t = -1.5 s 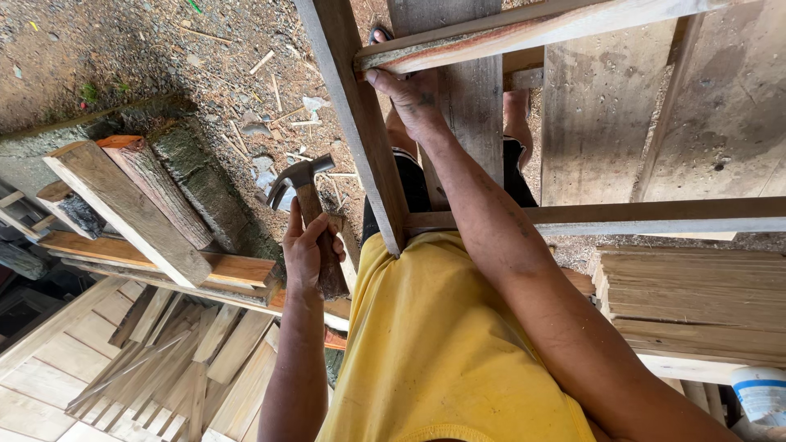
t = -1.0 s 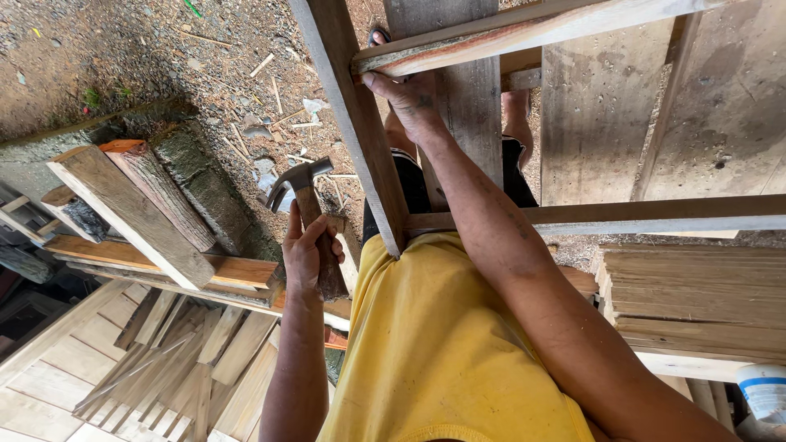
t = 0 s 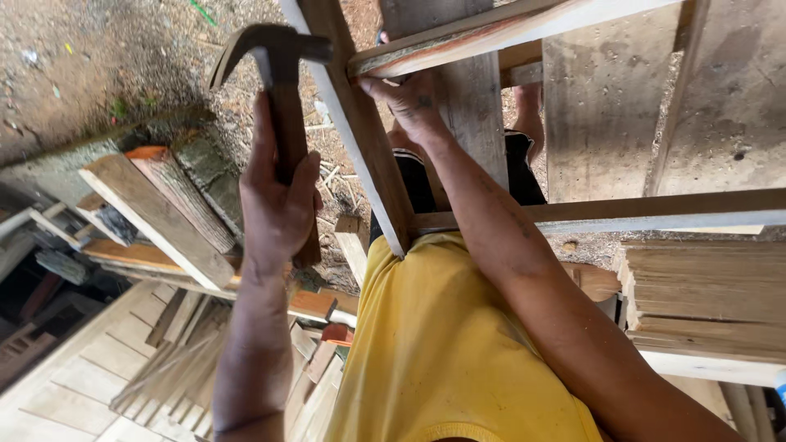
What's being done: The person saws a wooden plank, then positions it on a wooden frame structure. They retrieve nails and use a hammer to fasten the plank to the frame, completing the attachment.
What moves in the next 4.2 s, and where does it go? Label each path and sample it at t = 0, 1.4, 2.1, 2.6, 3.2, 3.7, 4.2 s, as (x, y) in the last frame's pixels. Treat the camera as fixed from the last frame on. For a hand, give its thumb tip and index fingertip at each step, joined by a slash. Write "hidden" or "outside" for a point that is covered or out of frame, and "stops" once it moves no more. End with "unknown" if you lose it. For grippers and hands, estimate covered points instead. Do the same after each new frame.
claw hammer with wooden handle: (286, 117) (265, 185) (285, 171) (297, 165) (299, 157) (263, 173) (209, 207)
pale narrow wooden plank: (534, 25) (532, 17) (415, 83) (382, 94) (388, 87) (431, 72) (448, 56)
left hand: (309, 157)/(261, 99) (275, 195)/(262, 161) (294, 186)/(272, 159) (304, 181)/(281, 155) (291, 191)/(262, 172) (282, 192)/(280, 181) (246, 210)/(228, 197)
right hand: (365, 82)/(378, 49) (372, 81)/(379, 76) (376, 78)/(388, 89) (362, 84)/(371, 99) (370, 87)/(377, 100) (388, 73)/(395, 78) (391, 69)/(400, 76)

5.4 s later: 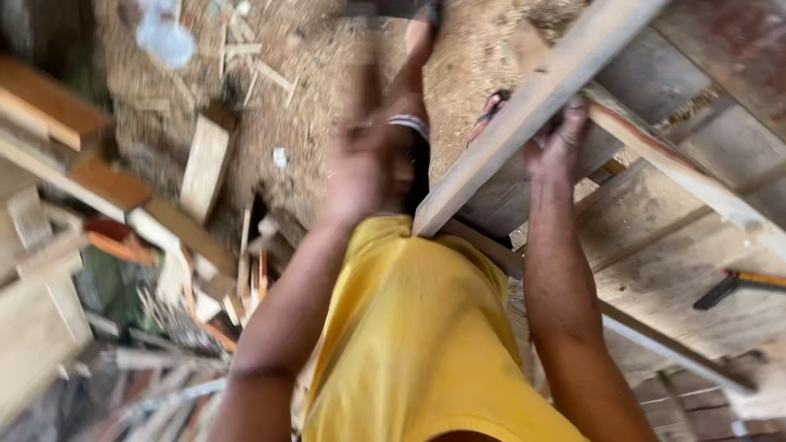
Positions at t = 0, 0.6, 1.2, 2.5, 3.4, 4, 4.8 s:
claw hammer with wooden handle: (372, 83) (412, 106) (415, 68) (473, 356) (674, 436) outside outside
pale narrow wooden plank: (703, 184) (705, 194) (717, 211) (741, 174) stops
left hand: (406, 130)/(403, 105) (413, 120)/(392, 68) (436, 108)/(409, 55) (465, 372)/(460, 364) outside outside outside
right hand: (571, 98)/(549, 112) (573, 101)/(548, 111) (581, 104)/(558, 103) (473, 359)/(462, 357) (632, 432)/(629, 429) outside outside

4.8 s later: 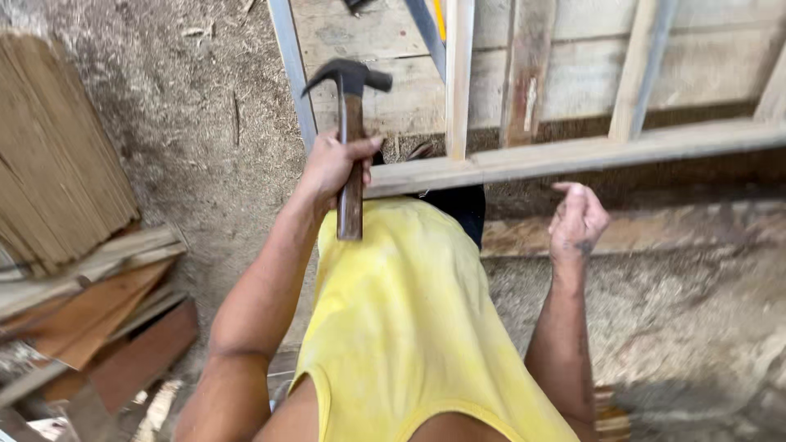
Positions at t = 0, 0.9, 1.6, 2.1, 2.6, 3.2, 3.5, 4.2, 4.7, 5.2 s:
claw hammer with wooden handle: (351, 130) (437, 213) (433, 218) (429, 210) (427, 213) (462, 275) (494, 286) (519, 264) (499, 267) (498, 269)
pale narrow wooden plank: (459, 55) (474, 63) (482, 52) (486, 48) (485, 52) (506, 86) stops
thin metal nail: hidden hidden hidden hidden hidden hidden (506, 125) (465, 172) (469, 164) (468, 154)
left hand: (378, 142)/(370, 146) (463, 208)/(452, 208) (459, 211)/(448, 212) (451, 201)/(443, 207) (450, 200)/(443, 206) (478, 262)/(467, 260) (504, 273)/(502, 272) (523, 263)/(501, 260) (501, 263)/(496, 255) (498, 263)/(497, 256)
right hand: (575, 189)/(558, 187) (457, 153)/(472, 156) (469, 154)/(468, 153) (471, 152)/(467, 150) (471, 150)/(466, 149) (514, 80)/(510, 87) (505, 122)/(502, 132) (456, 172)/(454, 168) (461, 170)/(457, 163) (460, 161)/(453, 156)

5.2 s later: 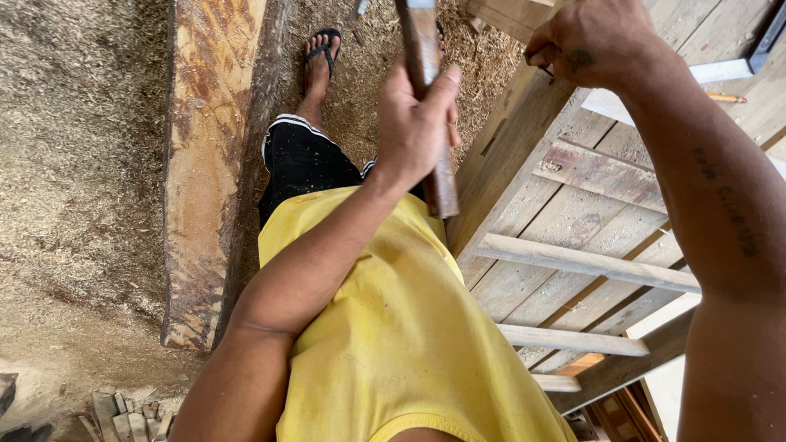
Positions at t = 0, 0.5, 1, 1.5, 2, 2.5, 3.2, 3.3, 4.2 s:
claw hammer with wooden handle: (425, 71) (449, 108) (374, 73) (437, 119) (440, 99) (455, 106) (451, 102) (458, 96) (458, 92)
pale narrow wooden plank: (620, 110) (620, 110) (620, 110) (629, 91) (610, 101) (607, 105) (622, 111) (639, 115) (709, 133)
left hand: (459, 76)/(455, 75) (482, 104)/(476, 106) (401, 78)/(398, 74) (450, 128)/(443, 125) (452, 108)/(441, 103) (466, 110)/(457, 104) (466, 105)/(457, 102) (475, 96)/(463, 95) (489, 100)/(488, 86)
right hand: (536, 57)/(537, 46) (541, 72)/(538, 63) (668, 108)/(641, 111) (597, 61)/(545, 63) (588, 75)/(551, 74) (589, 78)/(559, 79) (575, 78)/(553, 76) (574, 82)/(549, 77) (595, 84)/(565, 79)

